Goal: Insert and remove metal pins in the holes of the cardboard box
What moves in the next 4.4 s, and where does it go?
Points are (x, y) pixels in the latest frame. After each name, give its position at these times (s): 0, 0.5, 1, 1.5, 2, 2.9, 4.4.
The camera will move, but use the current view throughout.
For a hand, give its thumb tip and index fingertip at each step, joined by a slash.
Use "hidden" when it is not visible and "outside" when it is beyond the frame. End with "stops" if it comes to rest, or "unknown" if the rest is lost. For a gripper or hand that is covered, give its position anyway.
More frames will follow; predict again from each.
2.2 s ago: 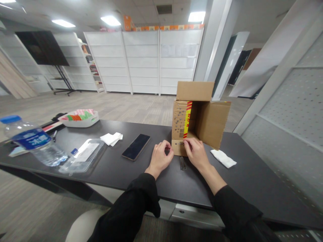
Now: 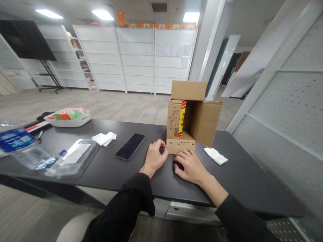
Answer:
thin metal pin: hidden (177, 150) (182, 139) (181, 140) (179, 141) (179, 143) hidden
right hand: (177, 165)/(174, 164) (180, 151)/(177, 152) (187, 137)/(184, 138) (184, 139)/(181, 140) (181, 142)/(180, 142) (181, 145)/(179, 144) (178, 168)/(174, 164)

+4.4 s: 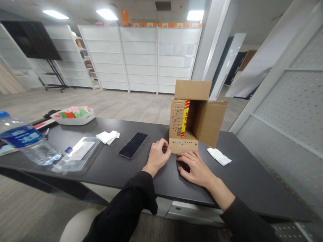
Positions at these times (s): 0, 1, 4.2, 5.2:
left hand: (168, 148)/(168, 148) (168, 148)/(168, 148) (183, 212)/(175, 209) (161, 140)/(161, 139)
right hand: (180, 168)/(177, 163) (187, 146)/(183, 147) (187, 144)/(185, 144) (187, 151)/(183, 149)

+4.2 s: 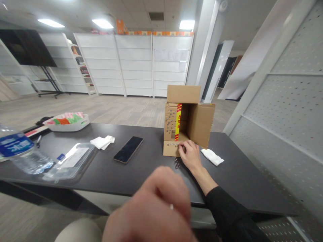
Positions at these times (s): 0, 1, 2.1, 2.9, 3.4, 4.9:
thin metal pin: hidden hidden hidden (178, 149) (180, 141) (178, 143)
left hand: (168, 210)/(162, 208) (157, 143)/(157, 142) stops
right hand: (181, 146)/(179, 147) (181, 153)/(177, 151) (179, 168)/(173, 162) (183, 149)/(178, 149) (185, 139)/(181, 139) (182, 143)/(178, 142)

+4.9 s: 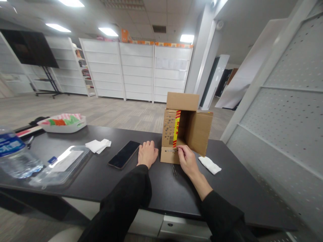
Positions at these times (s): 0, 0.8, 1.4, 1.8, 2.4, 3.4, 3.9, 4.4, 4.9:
thin metal pin: hidden hidden hidden hidden hidden hidden hidden (174, 165) (179, 153)
right hand: (180, 149)/(176, 149) (179, 151)/(176, 149) (179, 151)/(176, 150) (181, 151)/(178, 149) (180, 167)/(172, 162) (176, 175)/(171, 169) (174, 172)/(171, 168) (175, 164)/(171, 165) (185, 154)/(180, 153)

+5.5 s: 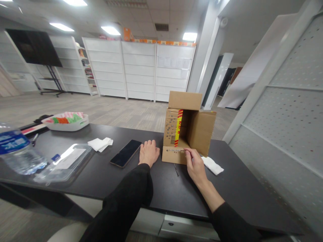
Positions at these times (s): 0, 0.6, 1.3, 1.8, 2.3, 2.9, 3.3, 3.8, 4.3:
right hand: (188, 153)/(183, 150) (186, 152)/(183, 150) (186, 153)/(183, 150) (185, 154)/(181, 151) (184, 157)/(180, 151) (178, 164)/(176, 164) (177, 171)/(173, 168) (180, 170)/(176, 168) (181, 169)/(180, 170)

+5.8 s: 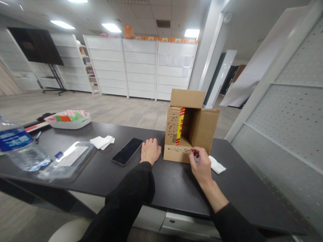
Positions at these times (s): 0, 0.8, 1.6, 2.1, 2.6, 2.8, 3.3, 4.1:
right hand: (192, 152)/(191, 151) (190, 152)/(187, 152) (188, 155)/(183, 151) (187, 155)/(183, 151) (185, 156)/(182, 151) (184, 157)/(179, 151) (183, 158)/(178, 151) (180, 157)/(177, 151)

